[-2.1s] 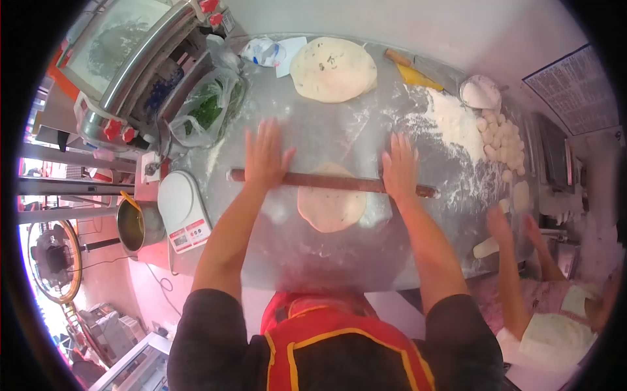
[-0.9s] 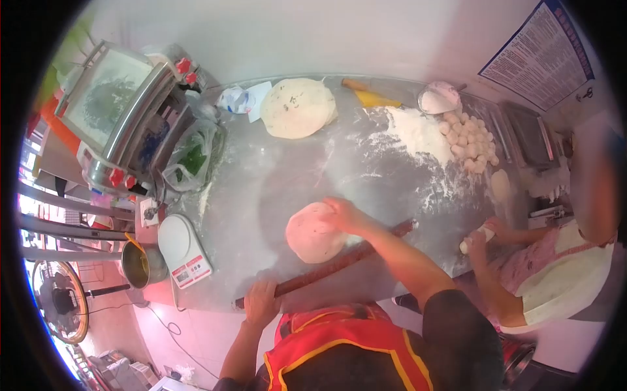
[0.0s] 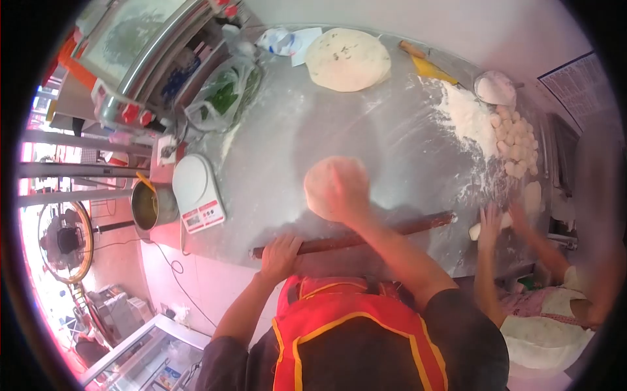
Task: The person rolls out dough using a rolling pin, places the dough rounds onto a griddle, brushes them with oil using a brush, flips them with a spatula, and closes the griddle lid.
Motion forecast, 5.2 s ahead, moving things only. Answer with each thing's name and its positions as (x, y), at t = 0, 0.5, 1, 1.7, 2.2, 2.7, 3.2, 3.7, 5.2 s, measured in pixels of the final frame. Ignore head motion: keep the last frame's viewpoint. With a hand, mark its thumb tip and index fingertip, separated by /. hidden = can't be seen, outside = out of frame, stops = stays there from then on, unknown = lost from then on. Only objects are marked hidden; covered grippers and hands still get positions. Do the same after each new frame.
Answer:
long wooden rolling pin: (355, 239) (327, 228) (343, 166) (318, 256) (306, 270) (309, 261) (331, 195) (334, 209) (289, 135)
herb-flecked dough round: (335, 189) (347, 206) (347, 206) (344, 201) (348, 137) (311, 207) (335, 196) (335, 196) (422, 138)
left hand: (297, 254)/(297, 244) (286, 230)/(284, 212) (304, 142)/(292, 118) (289, 257)/(285, 248) (288, 265)/(282, 258) (282, 260)/(279, 253) (294, 186)/(285, 162) (288, 204)/(279, 182) (398, 128)/(402, 124)
right hand: (328, 186)/(334, 166) (390, 231)/(399, 213) (397, 151)/(409, 132) (361, 188)/(365, 176) (347, 151)/(348, 144) (334, 185)/(344, 176) (391, 189)/(403, 170) (382, 224)/(396, 203) (453, 141)/(449, 132)

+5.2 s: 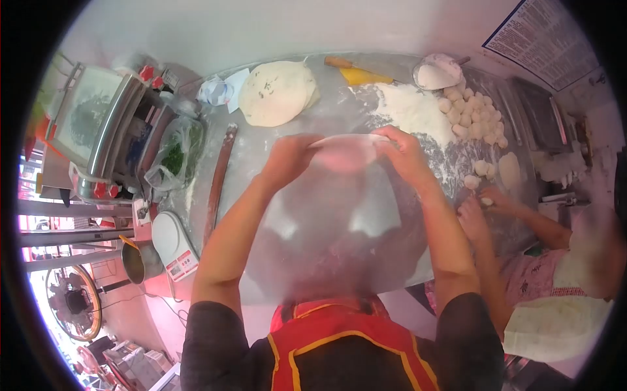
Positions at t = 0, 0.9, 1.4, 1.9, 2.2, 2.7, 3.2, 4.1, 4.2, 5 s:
long wooden rolling pin: (218, 186) (212, 213) (258, 240) (265, 241) (284, 257) (298, 253) (316, 255) (320, 216) (321, 213) (299, 211)
herb-flecked dough round: (346, 152) (315, 218) (305, 224) (299, 206) stops
left hand: (316, 151)/(322, 146) (220, 269)/(203, 256) (236, 292)/(232, 288) (241, 311)/(225, 302) (251, 322)/(245, 318) (266, 322)/(259, 321) (254, 289)/(250, 285) (267, 190)/(265, 171) (280, 177)/(278, 157) (248, 228)/(243, 216)
right hand: (375, 147)/(370, 138) (302, 215)/(302, 187) (316, 236)/(309, 212) (240, 184)/(232, 167) (284, 221)/(273, 200) (304, 223)/(292, 209) (366, 243)/(360, 226) (359, 249)/(367, 232) (361, 227)/(373, 212) (331, 246)/(333, 227)

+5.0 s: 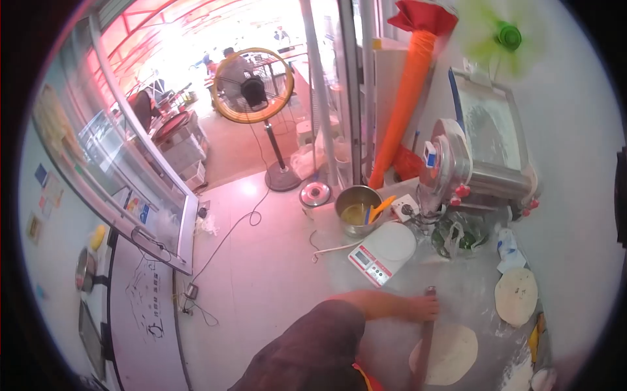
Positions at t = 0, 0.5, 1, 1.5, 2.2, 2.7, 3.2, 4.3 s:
long wooden rolling pin: (425, 347) (402, 364) (399, 341) (397, 352) (417, 326) (423, 290) stops
herb-flecked dough round: (445, 355) (445, 355) (445, 355) (445, 355) (445, 355) (445, 350) (505, 303) (522, 295)
left hand: (423, 324)/(433, 317) (344, 365)/(348, 356) (337, 342)/(338, 332) (337, 355)/(337, 347) (361, 352)/(363, 343) (420, 335)/(423, 332) (515, 288)/(511, 285) (522, 290)/(524, 278)
right hand: (426, 390)/(440, 385) (439, 355)/(450, 344) (440, 327)/(450, 314) (445, 341)/(458, 329) (462, 372)/(476, 368) (448, 349)/(449, 346) (523, 315)/(525, 312) (537, 300)/(533, 302)

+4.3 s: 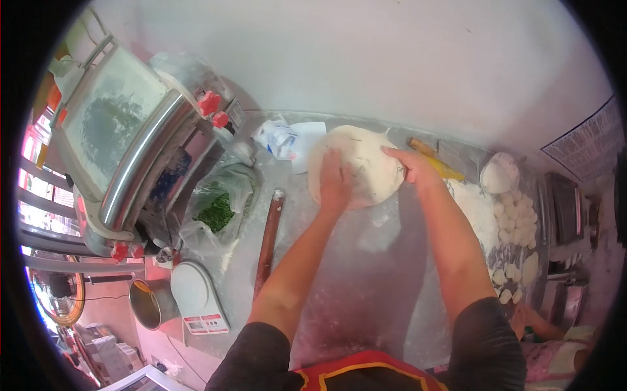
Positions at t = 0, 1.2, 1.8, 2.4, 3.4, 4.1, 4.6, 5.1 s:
herb-flecked dough round: (356, 167) outside outside outside hidden hidden hidden hidden
left hand: (347, 167)/(336, 150) outside outside unknown
right hand: (383, 150)/(383, 152) (279, 360)/(266, 343) outside (118, 362)/(120, 358) (83, 336)/(85, 335) (83, 341)/(82, 337) (82, 342)/(83, 341) (76, 337)/(77, 336)

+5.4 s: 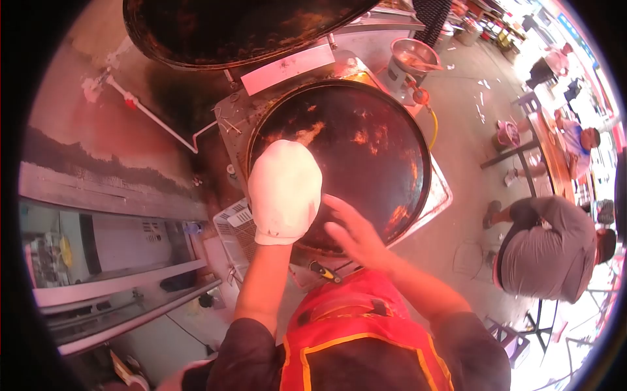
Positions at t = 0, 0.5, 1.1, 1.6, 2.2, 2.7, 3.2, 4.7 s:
herb-flecked dough round: (285, 192) (313, 129) (313, 127) (315, 124) (300, 186) (296, 189) stops
herb-flecked dough round: hidden hidden hidden hidden (316, 120) (323, 118) (324, 120) (367, 187)
left hand: (305, 179)/(294, 156) (319, 122)/(302, 116) (327, 147)/(318, 129) (282, 145)/(293, 141) (294, 186)/(291, 180) (324, 150)/(322, 139) (309, 136)/(308, 130) (297, 139)/(301, 133)
right hand: (331, 226)/(330, 199) (351, 131)/(339, 141) (338, 125)/(339, 129) (328, 137)/(327, 133) (334, 138)/(330, 132) (336, 136)/(337, 133) (332, 120)/(325, 119) (317, 132)/(314, 131)

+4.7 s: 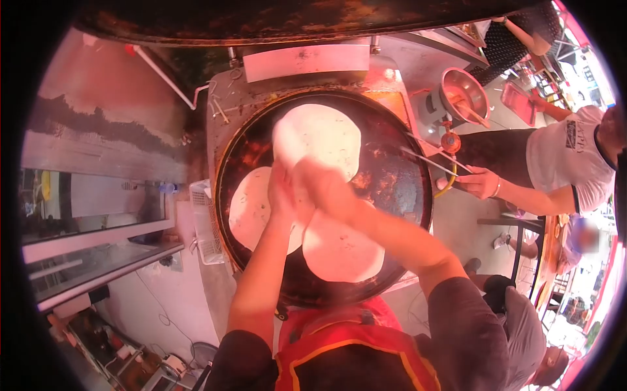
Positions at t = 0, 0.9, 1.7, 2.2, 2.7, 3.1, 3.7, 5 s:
herb-flecked dough round: (315, 145) (320, 223) (263, 298) (223, 303) (198, 303) (212, 296) (335, 206) (399, 179)
herb-flecked dough round: hidden (366, 146) (323, 150) (313, 138) stops
metal tongs: (437, 160) (463, 158) hidden hidden hidden hidden hidden hidden
left hand: (281, 166)/(289, 159) (328, 198)/(326, 204) (277, 258)/(268, 253) (231, 276)/(220, 268) (206, 278)/(195, 266) (226, 272)/(215, 254) (362, 188)/(356, 165) (303, 164)/(295, 139)
right hand: (301, 184)/(297, 180) (471, 169)/(475, 166) (338, 172)/(343, 144) (288, 172)/(282, 143) (240, 242)/(235, 216) (323, 256)/(326, 227) (345, 298)/(346, 268) (357, 184)/(357, 167)

